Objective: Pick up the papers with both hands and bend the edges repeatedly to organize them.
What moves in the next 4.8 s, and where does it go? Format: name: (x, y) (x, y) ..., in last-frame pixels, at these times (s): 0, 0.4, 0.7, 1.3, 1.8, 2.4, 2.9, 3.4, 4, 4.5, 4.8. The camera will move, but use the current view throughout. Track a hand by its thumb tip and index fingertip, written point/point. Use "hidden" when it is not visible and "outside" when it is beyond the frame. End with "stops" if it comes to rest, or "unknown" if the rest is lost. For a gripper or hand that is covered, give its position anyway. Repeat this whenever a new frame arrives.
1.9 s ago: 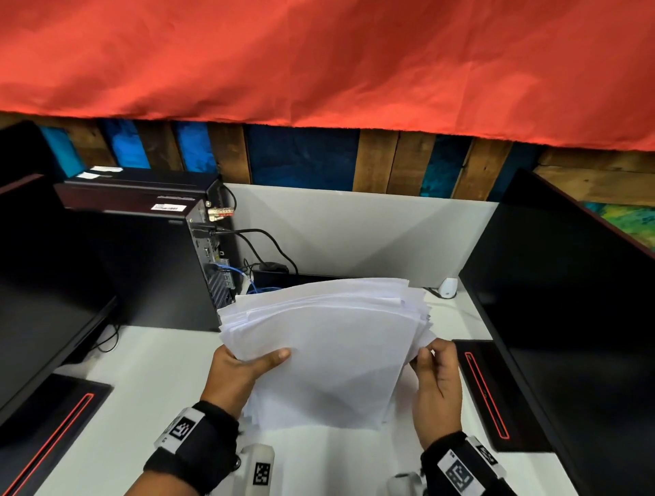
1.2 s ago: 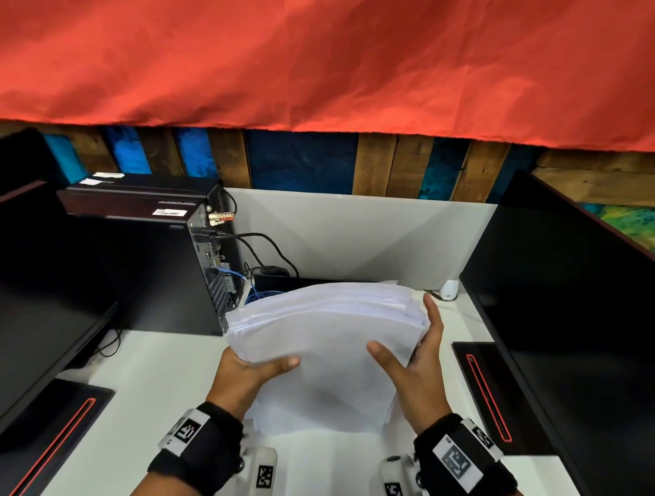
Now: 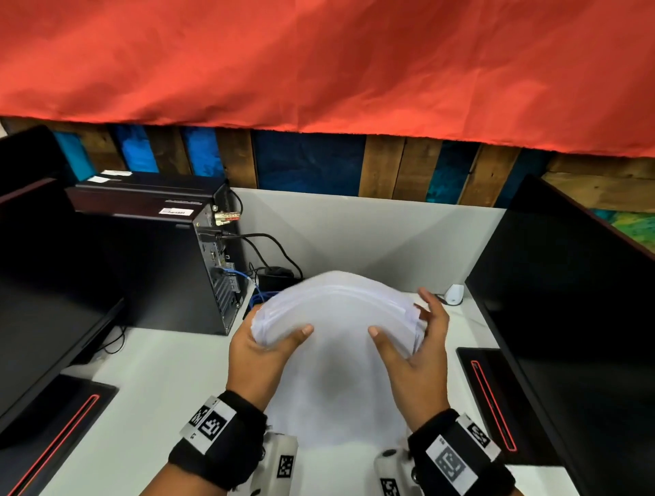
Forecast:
stack of white papers: (337, 358) (336, 397) (337, 408) (331, 398) (336, 376) (346, 409) (345, 425) (354, 293) (331, 321) (331, 357) (328, 358)
left hand: (308, 328)/(291, 300) (318, 347)/(312, 331) (302, 338)/(307, 332) (289, 301)/(291, 296) (294, 343)/(283, 342) (273, 396)/(275, 392) (320, 454)/(303, 421) (302, 359)/(300, 351) (303, 353)/(288, 327) (304, 374)/(294, 347) (304, 376)/(293, 350)
right hand: (377, 327)/(416, 289) (387, 349)/(382, 318) (376, 345)/(392, 317) (369, 415)/(386, 398) (386, 414)/(387, 402) (421, 416)/(428, 413) (400, 418)/(411, 415) (399, 346)/(398, 346) (379, 349)/(389, 337) (389, 335)/(418, 292) (375, 340)/(398, 304)

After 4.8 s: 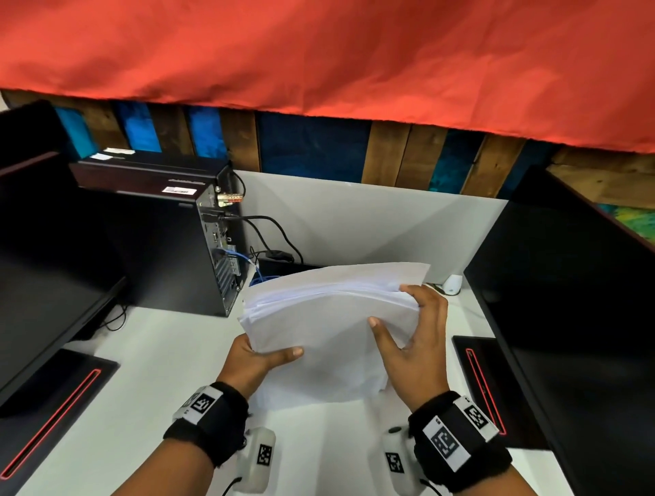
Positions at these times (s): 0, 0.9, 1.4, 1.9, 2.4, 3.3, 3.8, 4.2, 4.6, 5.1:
stack of white papers: (327, 336) (322, 344) (320, 345) (325, 348) (303, 342) (307, 390) (314, 389) (308, 386) (304, 405) (303, 424)
left hand: (303, 354)/(292, 329) (294, 355)/(285, 325) (293, 346)/(284, 325) (296, 351)/(283, 317) (269, 326)/(265, 318) (278, 383)/(282, 364) (281, 384)/(287, 368) (263, 370)/(274, 362) (253, 370)/(258, 379) (240, 408)/(230, 410)
right hand: (374, 320)/(398, 286) (360, 319)/(399, 274) (364, 322)/(383, 277) (353, 346)/(376, 306) (377, 316)/(373, 310) (376, 317)/(372, 326) (388, 312)/(378, 330) (360, 363)/(356, 350) (365, 388)/(362, 395) (364, 441)/(375, 451)

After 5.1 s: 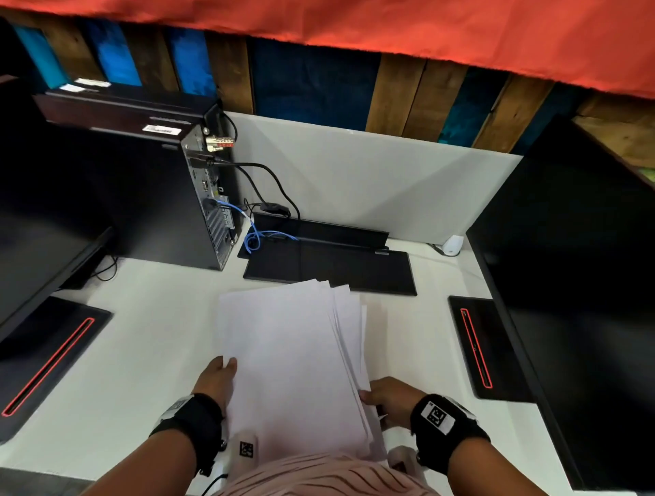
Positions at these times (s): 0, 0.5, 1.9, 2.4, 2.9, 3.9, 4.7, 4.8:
stack of white papers: (297, 373) (304, 380) (321, 299) (318, 296) (323, 300) (339, 279) (325, 295) (325, 295)
left hand: (235, 358)/(226, 359) (244, 364)/(245, 360) (295, 314)/(283, 289) (300, 316)/(285, 278) (305, 314)/(290, 270) (303, 261)/(295, 235) (270, 239)/(271, 226) (268, 233)/(277, 229)
right hand: (356, 390)/(366, 399) (373, 362)/(372, 375) (346, 326)/(387, 280) (356, 298)/(397, 255) (362, 292)/(404, 248) (378, 272)/(400, 246) (360, 280)/(401, 248) (363, 279)/(401, 253)

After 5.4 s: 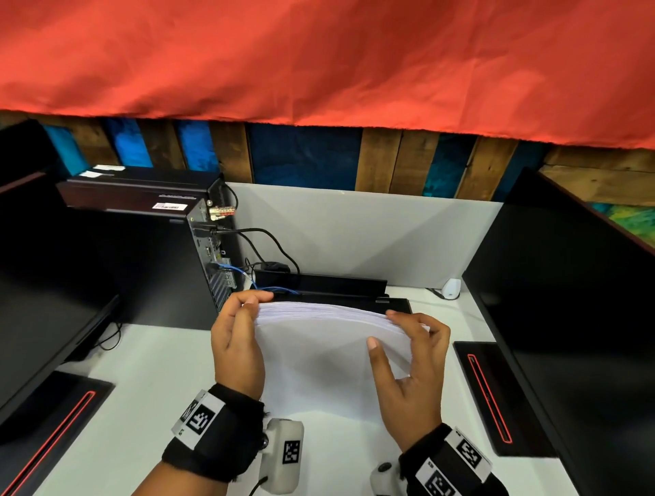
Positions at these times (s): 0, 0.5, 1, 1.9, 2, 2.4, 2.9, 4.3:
stack of white papers: (325, 360) (328, 360) (330, 359) (336, 352) (337, 360) (330, 355) (321, 345) (334, 351)
left hand: (253, 301)/(272, 300) (265, 295)/(276, 296) (261, 295)/(276, 295) (314, 362)/(296, 317) (312, 359)/(298, 316) (307, 354)/(293, 330) (298, 327)/(293, 311) (304, 335)/(298, 317)
right hand: (373, 341)/(386, 315) (374, 341)/(398, 303) (369, 347)/(429, 297) (369, 354)/(393, 313) (373, 357)/(396, 315) (358, 360)/(370, 343) (351, 334)/(358, 307) (368, 337)/(378, 322)

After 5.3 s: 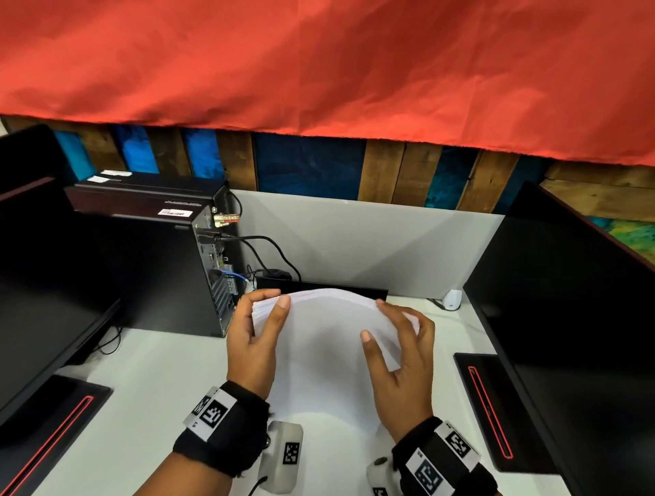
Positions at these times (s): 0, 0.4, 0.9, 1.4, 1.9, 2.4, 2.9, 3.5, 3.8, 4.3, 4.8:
left hand: (284, 299)/(282, 293) (302, 308)/(284, 288) (313, 329)/(301, 311) (306, 361)/(296, 328) (302, 352)/(298, 328) (298, 356)/(296, 329) (290, 351)/(252, 308) (270, 325)/(275, 310) (280, 348)/(277, 331) (287, 335)/(279, 312) (289, 339)/(281, 316)
right hand: (367, 334)/(377, 303) (370, 335)/(381, 307) (389, 332)/(386, 321) (384, 350)/(397, 317) (375, 349)/(414, 310) (364, 356)/(387, 316) (380, 342)/(379, 324) (384, 331)/(387, 307) (371, 343)/(385, 318) (379, 335)/(394, 310) (372, 346)/(382, 321)

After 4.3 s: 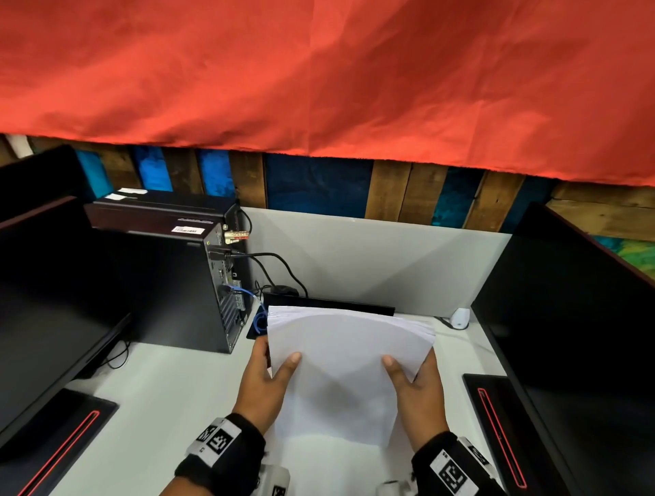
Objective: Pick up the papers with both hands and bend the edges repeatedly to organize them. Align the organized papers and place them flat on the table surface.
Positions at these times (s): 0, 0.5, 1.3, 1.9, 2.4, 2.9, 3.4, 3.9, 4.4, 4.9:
stack of white papers: (341, 373) (338, 376) (338, 366) (316, 336) (337, 380) (333, 375) (329, 392) (330, 405) (332, 401) (328, 371)
left hand: (294, 353)/(286, 330) (296, 357)/(289, 333) (298, 345)/(295, 325) (257, 333)/(263, 321) (253, 379)/(245, 356) (254, 376)/(257, 371) (262, 393)/(260, 377) (269, 409)/(265, 385) (261, 401)/(264, 385) (265, 379)/(260, 364)
right hand: (387, 355)/(401, 329) (380, 366)/(390, 340) (378, 353)/(383, 333) (402, 386)/(407, 369) (407, 395)/(410, 379) (399, 400)/(399, 395) (396, 409)/(401, 393) (391, 416)/(396, 396) (407, 409)/(400, 397) (396, 395)/(400, 381)

